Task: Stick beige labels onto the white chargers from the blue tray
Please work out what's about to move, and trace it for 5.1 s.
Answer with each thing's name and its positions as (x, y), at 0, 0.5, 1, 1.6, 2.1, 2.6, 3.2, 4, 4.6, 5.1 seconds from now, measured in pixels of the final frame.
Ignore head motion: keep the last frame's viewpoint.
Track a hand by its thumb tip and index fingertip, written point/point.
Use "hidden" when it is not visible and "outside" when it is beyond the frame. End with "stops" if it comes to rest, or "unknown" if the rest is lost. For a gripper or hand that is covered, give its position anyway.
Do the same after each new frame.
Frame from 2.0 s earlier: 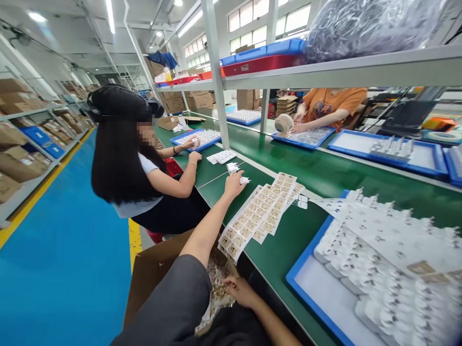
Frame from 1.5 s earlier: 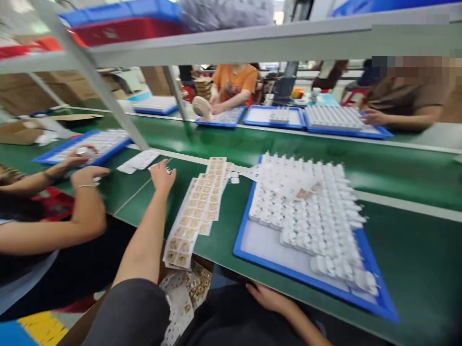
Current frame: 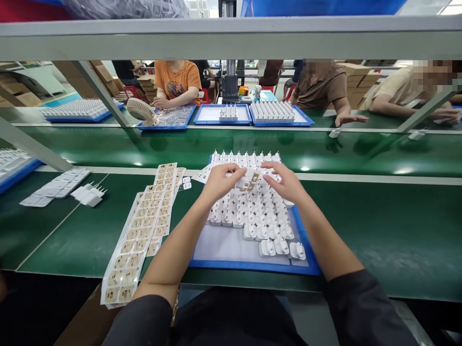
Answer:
white charger: (235, 179) (243, 185) (239, 187) (243, 191) (243, 189) (240, 188) (250, 186) (246, 174) (242, 164) (252, 174)
beige label: (247, 185) (247, 185) (247, 185) (255, 189) (256, 184) (260, 179) (266, 175) (281, 172) (263, 193) (259, 185)
nearly empty white label backing strip: (230, 174) (227, 171) (225, 172) (222, 173) (220, 173) stops
left hand: (244, 171)/(243, 179) (251, 178)/(251, 183) (249, 178)/(250, 183) (252, 182)/(250, 186) (252, 180)/(252, 185) (250, 179)/(248, 185) (263, 176)/(262, 179) (252, 156)/(258, 167) (236, 157)/(241, 159) (246, 163)/(248, 159)
right hand: (263, 177)/(260, 170) (261, 178)/(253, 176) (257, 181)/(253, 182) (256, 181)/(256, 181) (255, 182)/(258, 182) (262, 181)/(263, 182) (269, 180)/(271, 174) (288, 175)/(288, 174) (269, 196)/(264, 196) (263, 187)/(260, 187)

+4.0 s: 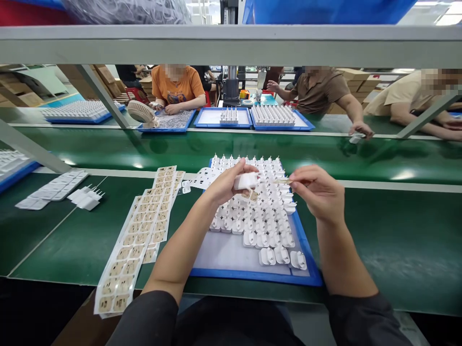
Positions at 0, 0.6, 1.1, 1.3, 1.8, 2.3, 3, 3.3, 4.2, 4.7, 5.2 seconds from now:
white charger: (246, 181) (242, 170) (252, 181) (254, 186) (261, 187) (261, 191) (261, 192) (260, 192) (260, 194) (260, 193) (262, 190)
beige label: (282, 181) (257, 200) (256, 184) (260, 185) (269, 178) (271, 183) stops
left hand: (253, 163)/(258, 173) (237, 164)/(241, 165) (246, 170)/(248, 165) (249, 173)/(246, 160) (262, 199)/(266, 176) (259, 201)/(265, 182) (261, 202)/(269, 185) (260, 202)/(269, 185) (259, 200)/(271, 188) (259, 199)/(269, 186) (263, 201)/(266, 185)
right hand: (289, 183)/(289, 182) (270, 206)/(264, 206) (263, 195)/(260, 196) (269, 195)/(266, 195) (278, 188)/(277, 187) (275, 194)/(275, 191) (272, 193)/(273, 192) (272, 194)/(273, 193) (270, 191)/(272, 193) (269, 191)/(272, 186) (257, 200)/(266, 183)

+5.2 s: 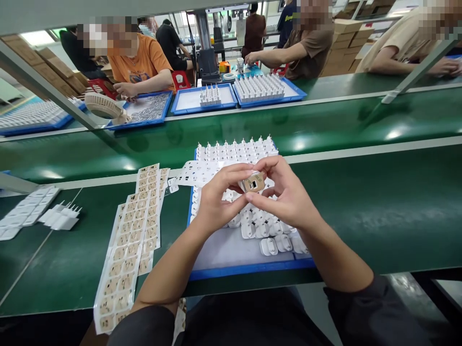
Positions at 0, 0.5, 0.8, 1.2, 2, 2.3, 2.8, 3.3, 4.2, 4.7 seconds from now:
white charger: (251, 182) (253, 188) (253, 187) (253, 184) (250, 185) (254, 187) (256, 188) (251, 181) (87, 190) (70, 221)
left hand: (254, 194)/(254, 176) (257, 197)/(256, 182) (258, 198)/(254, 181) (257, 195)/(254, 180) (258, 198)/(249, 180) (258, 197)/(254, 183) (259, 198)/(260, 183) (257, 195)/(250, 175) (106, 191)/(91, 173) (81, 220)/(72, 217)
right hand: (247, 194)/(255, 172) (257, 182)/(258, 178) (263, 179)/(259, 177) (250, 194)/(255, 176) (255, 195)/(251, 174) (251, 192)/(257, 179) (254, 183)/(260, 180) (262, 189)/(254, 193) (159, 343)/(160, 336) (156, 345)/(157, 336)

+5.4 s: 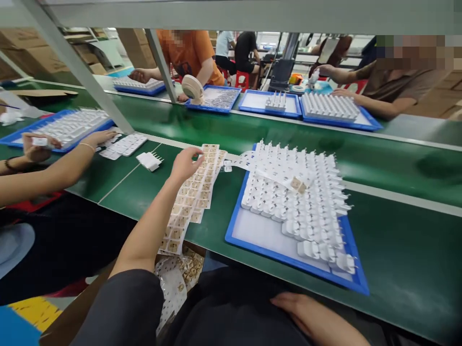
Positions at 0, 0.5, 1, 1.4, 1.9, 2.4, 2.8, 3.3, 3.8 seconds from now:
white charger: (289, 229) (287, 229) (302, 188) (279, 172) (280, 180) (287, 184) (287, 187) (277, 183) (280, 185)
beige label: (295, 184) (295, 184) (295, 184) (295, 184) (299, 182) (316, 174) (322, 178) (329, 180) (314, 190)
nearly empty white label backing strip: (271, 170) (271, 170) (271, 170) (277, 164) (282, 166) (309, 162) (314, 161) (304, 158) (298, 163)
left hand: (201, 159)/(201, 156) (282, 192)/(284, 190) (315, 187)/(307, 177) (290, 179)/(291, 176) (288, 189)/(290, 184) (294, 185)/(314, 170) (294, 190)/(321, 172) (288, 182)/(304, 172) (297, 201)/(294, 176)
right hand: (287, 314)/(264, 303) (292, 231)/(290, 229) (321, 197)/(324, 190) (313, 182)/(306, 174) (304, 178)/(302, 166) (321, 173)/(328, 155) (326, 174)/(327, 169) (335, 179)/(336, 178) (323, 181)/(324, 183)

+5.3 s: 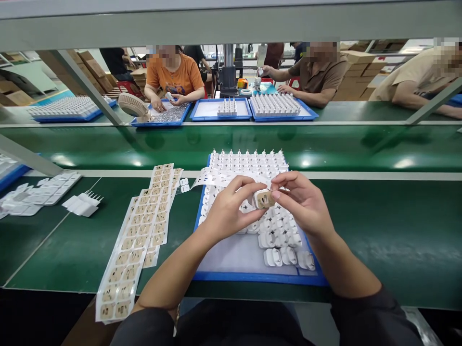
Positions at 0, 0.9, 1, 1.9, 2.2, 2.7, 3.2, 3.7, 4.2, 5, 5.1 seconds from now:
right hand: (272, 191)/(272, 184) (270, 192)/(271, 184) (270, 192)/(271, 183) (268, 194)/(270, 184) (267, 193)/(268, 182) (257, 201)/(265, 185) (269, 192)/(266, 185) (270, 193)/(264, 185) (260, 206)/(265, 188) (272, 193)/(269, 191) (272, 197)/(268, 197)

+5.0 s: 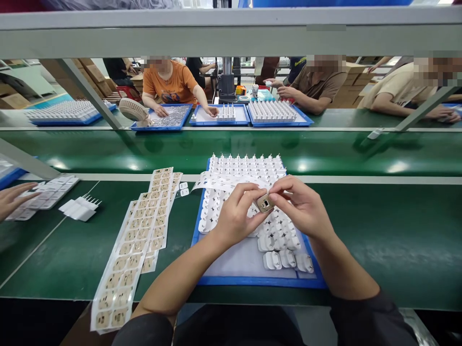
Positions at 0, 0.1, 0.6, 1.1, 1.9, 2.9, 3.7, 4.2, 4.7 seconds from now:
white charger: (263, 202) (261, 200) (230, 181) (100, 217) (86, 213) (88, 218) stops
white charger: hidden hidden hidden hidden (262, 243) (259, 246) (230, 188) (232, 232) (233, 226)
beige label: (264, 204) (263, 200) (222, 338) hidden hidden hidden hidden hidden hidden
nearly empty white label backing strip: (227, 182) (227, 182) (227, 182) (227, 182) (227, 182) (227, 182) (244, 189) (237, 188) (236, 183)
left hand: (270, 207)/(267, 193) (268, 205)/(265, 191) (242, 183)/(237, 166) (117, 216)/(111, 205) (104, 207)/(94, 205) (245, 211)/(246, 210) (240, 190)/(243, 192) (247, 223)/(262, 196) (249, 219)/(261, 186)
right hand: (271, 196)/(268, 194) (271, 200)/(268, 200) (228, 325)/(212, 336) outside outside (258, 248)/(260, 242) (266, 194)/(264, 182) (270, 190)/(267, 184) (263, 197)/(261, 190)

